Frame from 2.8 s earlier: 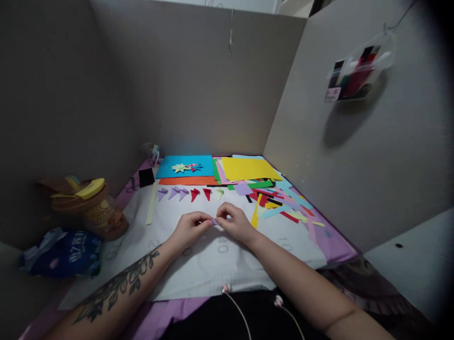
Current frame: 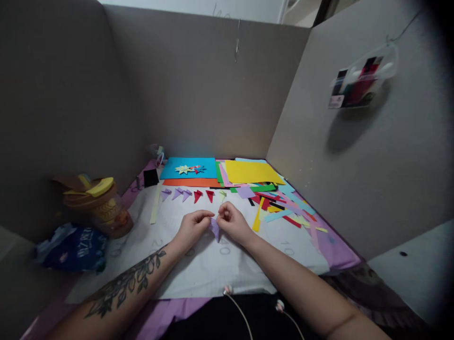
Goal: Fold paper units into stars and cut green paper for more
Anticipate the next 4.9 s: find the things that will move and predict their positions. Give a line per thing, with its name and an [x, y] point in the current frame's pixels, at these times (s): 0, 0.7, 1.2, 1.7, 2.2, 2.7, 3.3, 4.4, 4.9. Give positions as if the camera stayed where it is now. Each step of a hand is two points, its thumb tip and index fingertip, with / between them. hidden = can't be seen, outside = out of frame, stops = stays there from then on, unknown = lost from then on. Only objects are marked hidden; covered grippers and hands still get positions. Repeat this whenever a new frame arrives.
folded purple paper unit: [215, 228] [220, 210] [228, 195] hidden hidden hidden [233, 195] stops
purple paper square: [245, 192] [245, 192] [245, 192] [245, 192] [245, 192] [245, 192] [245, 191] [204, 214] [205, 213]
left hand: [209, 218]/[213, 216] [211, 222]/[211, 214] [211, 223]/[212, 216] [214, 226]/[215, 218] [213, 226]/[215, 218] [205, 219]/[209, 217] [209, 222]/[213, 221] [206, 213]/[199, 201] [210, 218]/[203, 205]
right hand: [219, 220]/[220, 214] [226, 204]/[228, 201] [233, 192]/[230, 192] [228, 196]/[221, 198] [222, 200]/[210, 192] [220, 202]/[209, 195] [250, 189]/[249, 185] [222, 215]/[211, 213] [217, 211]/[215, 213]

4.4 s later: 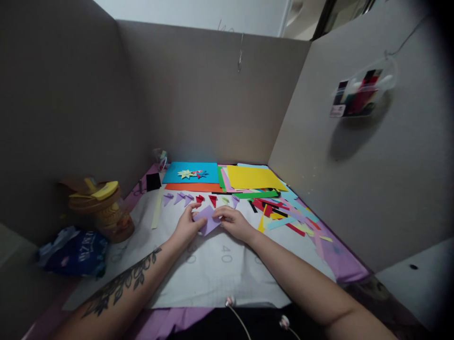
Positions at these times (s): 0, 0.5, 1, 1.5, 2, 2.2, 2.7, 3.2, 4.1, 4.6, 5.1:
purple paper square: [207, 220] [208, 219] [214, 216] [214, 219] [214, 220] [214, 220] [216, 222] [214, 217] [210, 219] [220, 208] [214, 216]
left hand: [208, 219]/[202, 206] [212, 224]/[206, 211] [210, 222]/[210, 224] [212, 223]/[207, 227] [214, 224]/[206, 228] [215, 224]/[206, 228] [215, 227]/[211, 227] [213, 223]/[209, 223] [212, 227]/[211, 223] [212, 227]/[213, 223] [215, 226]/[210, 218]
right hand: [225, 221]/[213, 219] [219, 217]/[218, 219] [219, 217]/[218, 217] [218, 217]/[221, 218] [219, 218]/[222, 220] [219, 217]/[222, 220] [219, 218]/[222, 219] [214, 224]/[215, 212] [223, 211]/[228, 203] [223, 212]/[227, 203] [215, 223]/[217, 208]

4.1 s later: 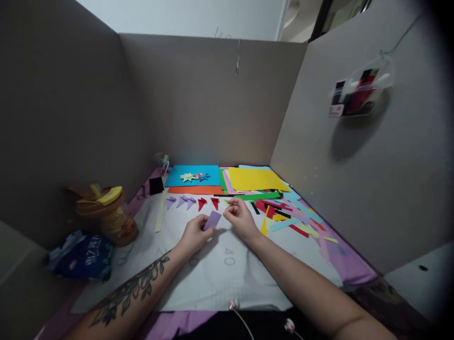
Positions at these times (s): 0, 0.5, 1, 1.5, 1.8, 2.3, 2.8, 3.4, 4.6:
purple paper square: [212, 221] [221, 211] [215, 218] [216, 220] [219, 224] [212, 223] stops
left hand: [214, 229]/[214, 225] [214, 229]/[215, 225] [217, 229]/[212, 220] [214, 232]/[212, 223] [215, 225]/[212, 216] [205, 225]/[206, 222] [212, 235]/[220, 236] [210, 237]/[220, 237] [214, 237]/[220, 237]
right hand: [224, 213]/[229, 205] [224, 214]/[229, 205] [217, 225]/[219, 210] [225, 216]/[224, 215] [226, 224]/[222, 225] [222, 229]/[216, 233] [228, 225]/[220, 229] [224, 223]/[222, 225] [220, 224]/[222, 224]

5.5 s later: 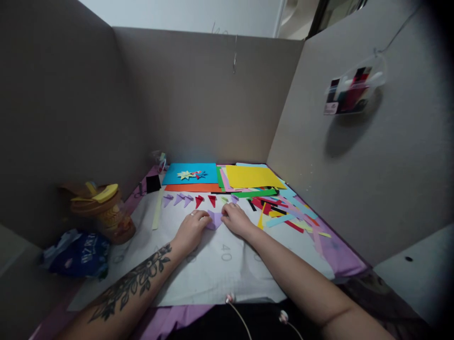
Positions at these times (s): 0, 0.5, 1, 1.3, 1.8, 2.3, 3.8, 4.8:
left hand: [205, 224]/[213, 223] [208, 229]/[208, 230] [208, 221]/[207, 225] [207, 220]/[206, 224] [207, 221]/[206, 222] [197, 212]/[201, 211] [213, 222]/[206, 217] [205, 232]/[217, 234]
right hand: [224, 218]/[223, 215] [222, 225]/[212, 229] [221, 231]/[213, 235] [221, 229]/[211, 230] [220, 230]/[210, 233] [211, 223]/[200, 217] [220, 213]/[220, 204] [217, 226]/[216, 230]

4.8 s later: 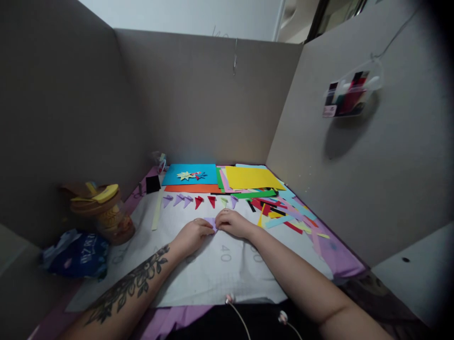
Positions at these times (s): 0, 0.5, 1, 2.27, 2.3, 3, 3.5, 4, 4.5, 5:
right hand: [217, 227]/[215, 231] [216, 223]/[216, 225] [214, 221]/[215, 223] [218, 216]/[218, 213] [218, 215]/[219, 212] [216, 223]/[208, 224] [218, 222]/[208, 223] [218, 223]/[208, 224] [219, 229]/[206, 229] [216, 234]/[208, 238]

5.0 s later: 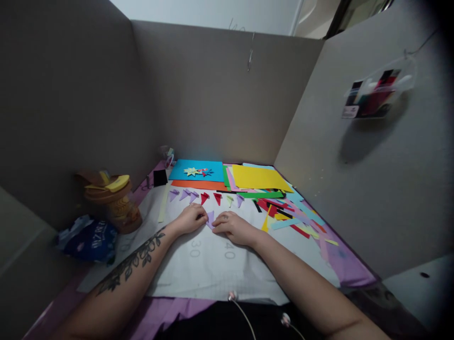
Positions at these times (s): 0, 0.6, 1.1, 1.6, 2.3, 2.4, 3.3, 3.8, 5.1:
left hand: [207, 217]/[206, 221] [209, 216]/[208, 219] [208, 216]/[208, 219] [206, 215]/[206, 214] [201, 212]/[199, 212] [201, 212]/[199, 212] [205, 232]/[213, 226] [204, 219]/[209, 212] [208, 219]/[207, 219]

